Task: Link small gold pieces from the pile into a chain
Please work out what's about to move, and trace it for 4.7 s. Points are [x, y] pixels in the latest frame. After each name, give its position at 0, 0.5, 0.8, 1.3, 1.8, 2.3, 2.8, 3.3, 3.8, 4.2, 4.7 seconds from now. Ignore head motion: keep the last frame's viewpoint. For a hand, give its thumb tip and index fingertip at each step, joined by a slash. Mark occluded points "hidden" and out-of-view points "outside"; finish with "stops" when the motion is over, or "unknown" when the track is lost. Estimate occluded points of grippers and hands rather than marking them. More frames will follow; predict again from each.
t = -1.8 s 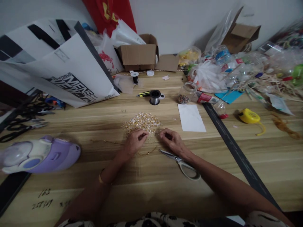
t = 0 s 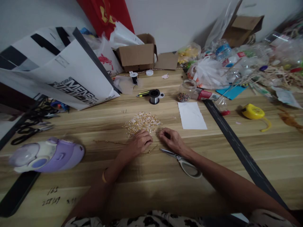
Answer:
left hand: [153, 142]/[152, 144] [147, 135]/[148, 134] [147, 135]/[148, 133] [148, 134]/[147, 132] [148, 134]/[146, 133] [145, 132]/[145, 130] [143, 131]/[143, 132] [144, 133]/[146, 134] [145, 137]/[145, 139] stops

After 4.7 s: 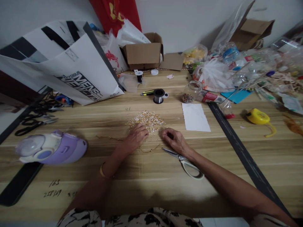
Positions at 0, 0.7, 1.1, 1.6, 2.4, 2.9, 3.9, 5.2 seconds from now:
small gold link piece: hidden [150, 131] [155, 134] [157, 136] [157, 136] [157, 136] stops
left hand: [149, 135]/[148, 139] [152, 132]/[150, 132] [156, 135]/[155, 133] [157, 136]/[156, 135] [158, 137]/[156, 136] stops

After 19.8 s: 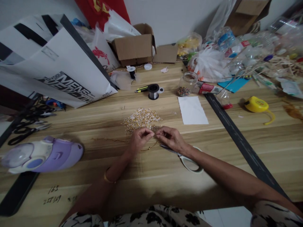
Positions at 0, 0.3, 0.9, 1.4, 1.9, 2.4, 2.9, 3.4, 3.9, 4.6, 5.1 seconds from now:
left hand: [154, 134]/[153, 136] [152, 133]/[151, 134] [142, 126]/[142, 126] [144, 130]/[144, 132] [142, 127]/[142, 129] [141, 128]/[141, 130] [141, 127]/[142, 126] [142, 127]/[143, 127] [141, 127]/[142, 127] [143, 128]/[145, 128] [144, 127]/[145, 128]

